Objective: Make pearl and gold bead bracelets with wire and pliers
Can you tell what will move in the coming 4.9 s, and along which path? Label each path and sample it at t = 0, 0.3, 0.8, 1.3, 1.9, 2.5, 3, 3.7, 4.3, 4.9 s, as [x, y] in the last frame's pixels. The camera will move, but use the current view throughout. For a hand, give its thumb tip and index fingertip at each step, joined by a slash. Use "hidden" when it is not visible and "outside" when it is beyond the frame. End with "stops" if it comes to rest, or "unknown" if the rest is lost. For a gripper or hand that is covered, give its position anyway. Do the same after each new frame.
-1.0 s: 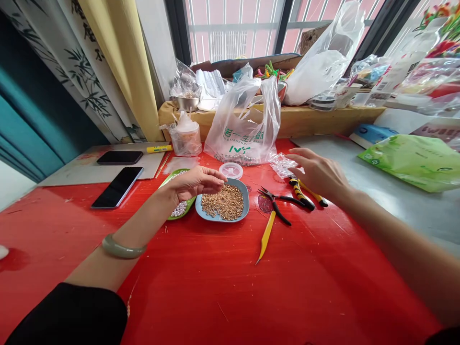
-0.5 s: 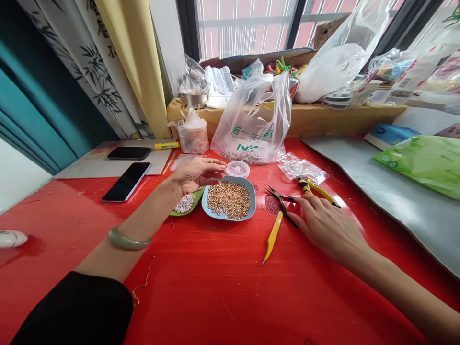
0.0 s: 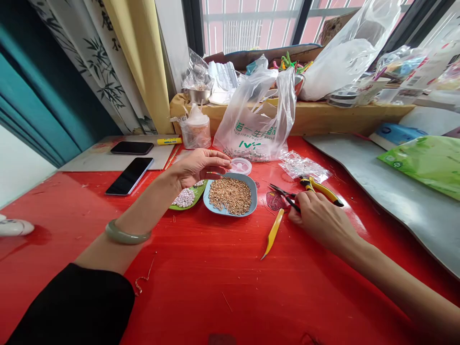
yellow and black long-nose pliers: [310, 183] [310, 183] [310, 183] [310, 183] [299, 184] [282, 186] [285, 188] [286, 191] [286, 195] [284, 203]
small black wire cutters: [285, 196] [297, 178] [275, 170] [286, 195] stops
left hand: [230, 164]/[228, 161] [227, 160]/[225, 158] [236, 170]/[234, 170] [236, 173]/[234, 173] [238, 170]/[236, 170] [244, 165]/[238, 166] [258, 185]/[254, 186] [264, 197]/[258, 199] [257, 180]/[255, 176] [266, 199]/[266, 200]
right hand: [293, 206]/[296, 207] [303, 192]/[293, 195] [284, 192]/[276, 185] [288, 204]/[296, 195] unknown

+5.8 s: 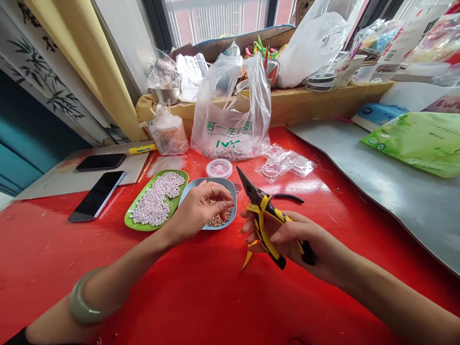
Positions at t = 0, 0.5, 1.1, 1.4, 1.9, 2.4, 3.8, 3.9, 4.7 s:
yellow and black long-nose pliers: [260, 204] [269, 208] [269, 218] [274, 223] [280, 210] [272, 228] [275, 230] [275, 229] [269, 230]
left hand: [235, 203]/[232, 209] [240, 212]/[246, 219] [235, 211]/[253, 215] [234, 212]/[252, 209] [227, 208]/[253, 201] [250, 222]/[255, 219] [247, 217]/[255, 223] [249, 218]/[255, 223] [249, 219]/[250, 224]
right hand: [272, 239]/[252, 221] [283, 256]/[244, 229] [281, 233]/[256, 210] [287, 230]/[265, 204] [290, 234]/[260, 213] [288, 239]/[264, 212] [287, 238]/[259, 212] [287, 239]/[259, 215] [282, 272]/[258, 260]

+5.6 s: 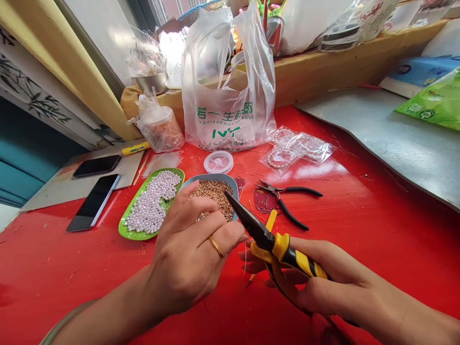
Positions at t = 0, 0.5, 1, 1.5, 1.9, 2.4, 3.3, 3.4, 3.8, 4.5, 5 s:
yellow and black long-nose pliers: [275, 246] [276, 247] [282, 253] [291, 208] [306, 179] stops
thin beading wire: [246, 254] [240, 250] hidden hidden hidden [240, 202] [242, 118] [261, 103] [294, 91] [301, 90] [300, 82]
left hand: [234, 225]/[242, 233] [229, 224]/[240, 230] [230, 229]/[249, 239] [238, 232]/[247, 247] [233, 220]/[240, 239] [234, 209]/[236, 209] [213, 198]/[216, 197] [212, 209]/[215, 206] [207, 196]/[214, 201] [210, 215]/[214, 208] [207, 226]/[213, 224]
right hand: [288, 284]/[252, 246] [289, 283]/[257, 270] [260, 271]/[259, 270] [277, 218]/[278, 226] [308, 189]/[313, 172] [257, 210]/[244, 198] [249, 108]/[241, 111] [265, 96]/[257, 99] [302, 80]/[292, 86] [316, 65]/[303, 73] [313, 68]/[301, 64]

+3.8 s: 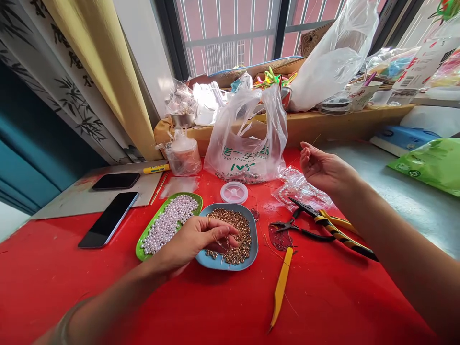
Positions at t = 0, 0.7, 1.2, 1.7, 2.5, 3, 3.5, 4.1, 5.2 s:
short gold chain with clasp: hidden hidden hidden hidden [219, 264] [213, 261] [207, 254] [210, 243] [215, 258]
thin beading wire: [305, 145] [311, 146] [313, 143] [292, 171] [229, 256] [230, 254] [227, 248] [233, 237] [236, 230]
left hand: [236, 230]/[238, 234] [240, 250]/[241, 242] [240, 261]/[245, 260] [236, 251]/[236, 256] [233, 261]/[231, 264] [229, 262]/[223, 263] [225, 257]/[218, 255] [221, 233]/[226, 238] [225, 245]/[223, 257]
right hand: [312, 139]/[303, 140] [324, 132]/[313, 134] [323, 136]/[314, 132] [246, 237]/[229, 248] [239, 259]/[231, 269] [240, 249]/[229, 263] [227, 249]/[226, 259] [238, 232]/[228, 232] [247, 227]/[242, 237]

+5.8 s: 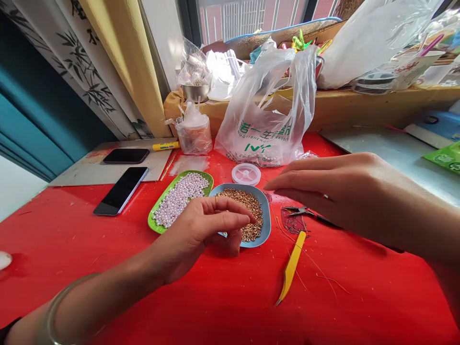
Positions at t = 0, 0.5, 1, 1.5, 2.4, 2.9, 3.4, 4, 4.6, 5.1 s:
short gold chain with clasp: hidden hidden [253, 295] [256, 305] [244, 313] stops
thin beading wire: [264, 190] [305, 140] [301, 138] [297, 136] [269, 162] [256, 174] [243, 209] [246, 215] [248, 213] [250, 213]
small white pearl bead: hidden hidden hidden hidden hidden [209, 181] [229, 200] [235, 208] [236, 211] [237, 212]
left hand: [253, 217]/[253, 222] [269, 270]/[267, 273] [259, 281]/[264, 288] [249, 304]/[250, 298] [200, 198]/[202, 197] [208, 183]/[210, 185] [233, 206]/[228, 196] [236, 212]/[237, 208] [234, 211]/[248, 212] [233, 212]/[249, 213]
right hand: [284, 186]/[270, 200] [323, 138]/[311, 136] unknown

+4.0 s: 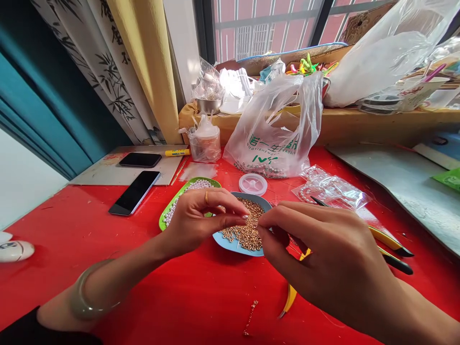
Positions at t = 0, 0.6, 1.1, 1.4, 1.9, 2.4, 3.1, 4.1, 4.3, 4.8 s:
thin beading wire: [257, 224] [259, 222] [260, 222] [258, 222] [249, 217] [250, 222] [251, 223] [256, 221] [256, 220] [255, 225]
small white pearl bead: [246, 217] [248, 219] [249, 220] [249, 219] [245, 216] [246, 221] [247, 223] [248, 219] [248, 218] [251, 225]
left hand: [247, 221]/[248, 217] [245, 220]/[259, 221] [244, 220]/[260, 222] [243, 219]/[261, 222] [245, 220]/[254, 218] [250, 226]/[252, 222] [251, 229]/[254, 224] [249, 223]/[253, 220] [248, 224]/[251, 221] [256, 227]/[252, 230]
right hand: [269, 224]/[265, 243] [270, 224]/[265, 241] [270, 226]/[266, 241] [271, 226]/[266, 240] [259, 217]/[247, 226] [254, 217]/[242, 227] [248, 220]/[236, 228] [273, 227]/[270, 248] [274, 227]/[267, 247] [268, 230]/[270, 263]

